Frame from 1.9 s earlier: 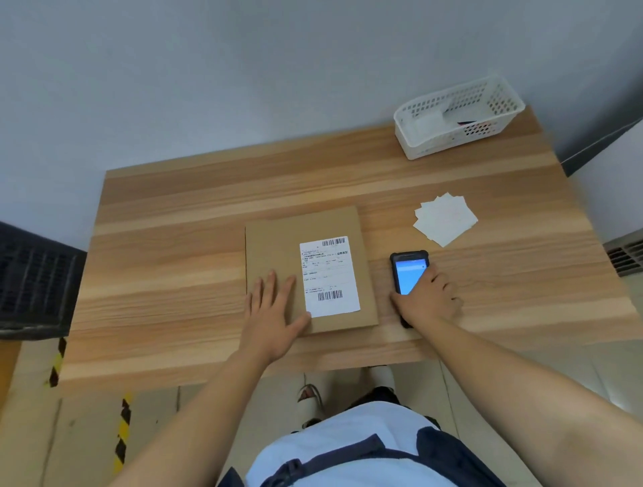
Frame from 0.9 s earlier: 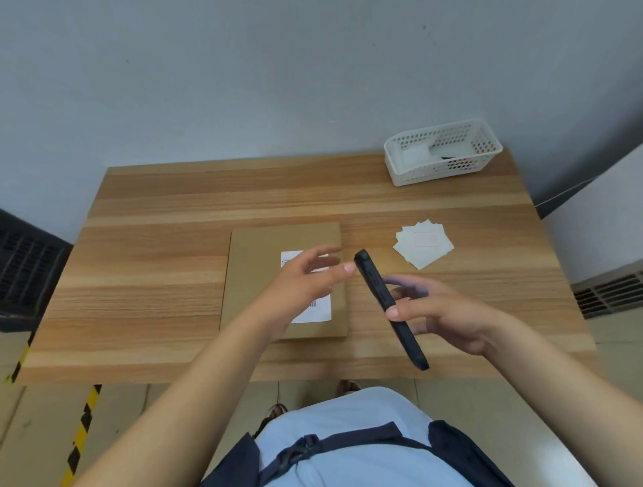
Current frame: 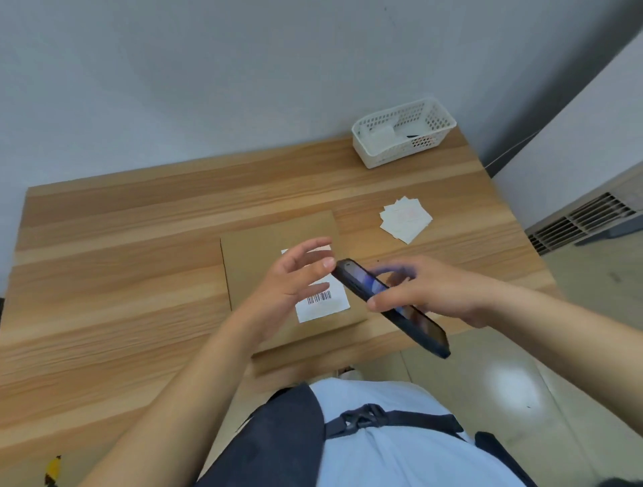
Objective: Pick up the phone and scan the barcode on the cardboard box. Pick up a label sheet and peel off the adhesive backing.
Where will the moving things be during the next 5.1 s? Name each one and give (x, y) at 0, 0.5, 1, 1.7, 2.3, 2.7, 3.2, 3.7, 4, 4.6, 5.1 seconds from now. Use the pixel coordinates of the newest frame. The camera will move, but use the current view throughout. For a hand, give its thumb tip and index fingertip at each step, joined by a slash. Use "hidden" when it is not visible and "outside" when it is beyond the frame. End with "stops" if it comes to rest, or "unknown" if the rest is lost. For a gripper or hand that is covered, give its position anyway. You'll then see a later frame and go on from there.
black handheld phone scanner: (392, 307) (381, 339) (394, 355) (385, 334) (401, 289) (390, 279) (391, 282) stops
white label with red stamp: (406, 220) (406, 220) (406, 220) (406, 220) (406, 220) (406, 220) (406, 220) (406, 220) (399, 217) (387, 226) (362, 245)
left hand: (335, 261)/(336, 243) (292, 323)/(285, 275) (293, 322)/(285, 275) (292, 322)/(285, 275) (294, 321)/(296, 273) (294, 322)/(297, 270) (290, 323)/(287, 260) (290, 323)/(287, 260) (291, 323)/(289, 260) (330, 251)/(317, 229) (350, 245)/(337, 226)
right hand: (363, 305)/(353, 285) (354, 355)/(378, 326) (355, 359)/(390, 340) (352, 339)/(384, 325) (381, 286)/(401, 282) (372, 281)/(405, 264) (374, 272)/(405, 262) (393, 224)/(419, 207) (399, 228)/(402, 222) (394, 231)/(390, 221) (378, 259)/(368, 233)

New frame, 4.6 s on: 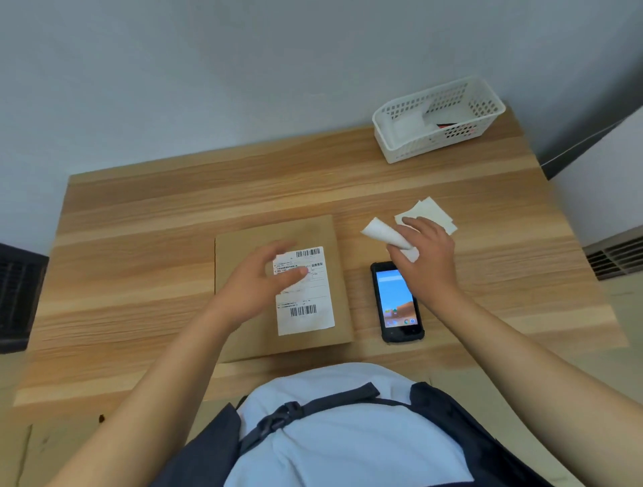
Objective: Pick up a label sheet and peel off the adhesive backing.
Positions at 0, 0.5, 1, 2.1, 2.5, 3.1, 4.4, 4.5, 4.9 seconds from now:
white label with red stamp: (390, 237) (338, 265) (317, 244) (327, 293) (344, 283) (340, 277) (362, 285) (364, 283) (340, 257)
left hand: (305, 267)/(298, 240) (315, 267)/(311, 241) (289, 262)/(284, 245) (308, 293)/(312, 266) (324, 281)/(328, 254) (320, 274)/(319, 238) (362, 282)/(365, 288) (352, 275)/(354, 280) (303, 260)/(309, 259)
right hand: (392, 245)/(393, 232) (348, 285)/(341, 253) (365, 279)/(358, 269) (386, 273)/(387, 278) (410, 271)/(403, 278) (403, 272)/(399, 279) (368, 283)/(370, 289) (381, 283)/(374, 289) (414, 270)/(411, 278)

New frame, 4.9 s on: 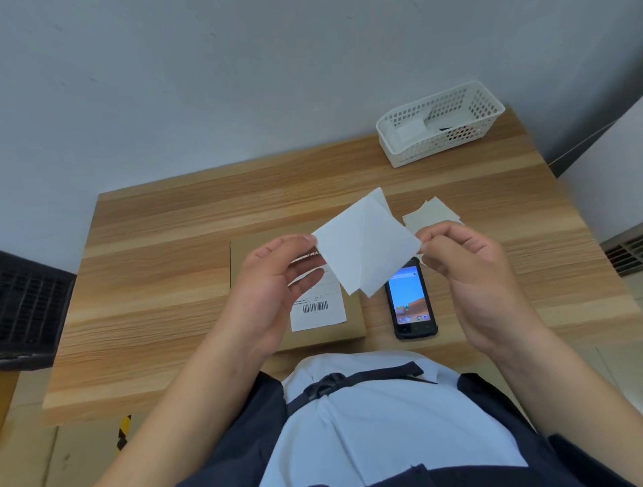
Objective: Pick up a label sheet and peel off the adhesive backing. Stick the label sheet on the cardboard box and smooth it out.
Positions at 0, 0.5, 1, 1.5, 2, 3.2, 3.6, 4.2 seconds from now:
white label with red stamp: (347, 241) (332, 240) (315, 226) (331, 197) (336, 180) (333, 241) (302, 232) (248, 249)
white label backing paper: (390, 244) (411, 240) (447, 215) (413, 128) stops
left hand: (312, 244)/(317, 242) (290, 237)/(295, 237) (300, 224)/(306, 222) (313, 200)/(316, 203) (317, 189)/(320, 187) (270, 249)/(268, 237) (286, 264)/(285, 258) (230, 265)/(228, 258)
right hand: (417, 245)/(413, 251) (452, 226)/(456, 232) (456, 200)/(450, 206) (421, 105)/(416, 110) (383, 166)/(375, 171) (353, 245)/(346, 242) (325, 249)/(326, 240) (291, 239)/(297, 218)

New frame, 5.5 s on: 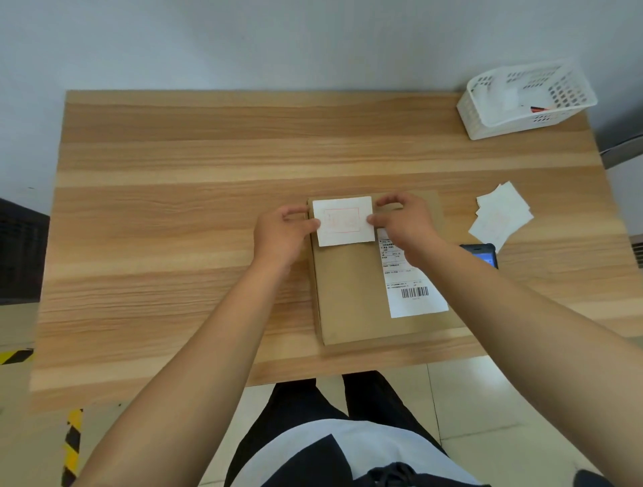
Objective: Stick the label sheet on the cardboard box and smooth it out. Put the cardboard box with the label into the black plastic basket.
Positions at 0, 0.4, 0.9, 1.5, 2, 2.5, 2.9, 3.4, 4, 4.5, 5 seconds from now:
brown cardboard box: (384, 268) (384, 268) (384, 268) (384, 268) (384, 268) (384, 268) (384, 268) (387, 266) (295, 348) outside outside
white label with red stamp: (344, 221) (344, 221) (345, 222) (342, 220) (342, 220) (346, 220) (346, 220) (346, 224) (193, 321) outside outside
left hand: (319, 220)/(311, 209) (318, 222)/(306, 216) (316, 223)/(307, 219) (326, 194)/(311, 190) (318, 194)/(307, 190) (308, 193)/(299, 187) (302, 229)/(311, 227) (318, 248)/(322, 257) (115, 479)/(164, 408) outside unknown
right hand: (369, 220)/(374, 207) (367, 218)/(378, 209) (366, 218)/(378, 209) (355, 196)/(368, 170) (352, 200)/(362, 171) (436, 222)/(465, 194) (446, 245)/(468, 223) (453, 244)/(436, 236) (393, 286)/(359, 272) outside outside

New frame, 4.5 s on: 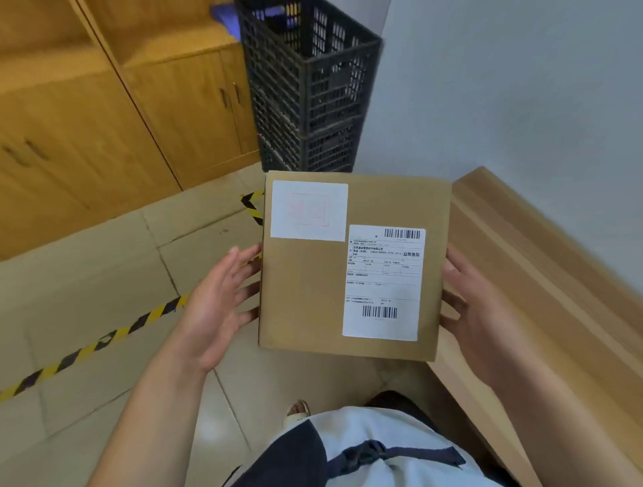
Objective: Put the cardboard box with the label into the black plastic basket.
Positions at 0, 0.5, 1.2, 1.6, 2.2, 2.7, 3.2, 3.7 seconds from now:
brown cardboard box: (354, 265) (247, 185) (199, 79) (188, 19) outside outside (309, 41) (313, 74)
white label with red stamp: (308, 211) (196, 144) (158, 44) outside outside outside (316, 16) (318, 53)
left hand: (240, 248)/(263, 243) (147, 177)/(162, 168) (108, 54)/(127, 54) outside outside outside outside/(299, 1) (309, 34)/(305, 48)
right hand: (442, 261)/(430, 233) (314, 160)/(309, 146) (243, 63)/(233, 42) (222, 13)/outside outside outside (320, 29)/(326, 46) (327, 61)/(326, 74)

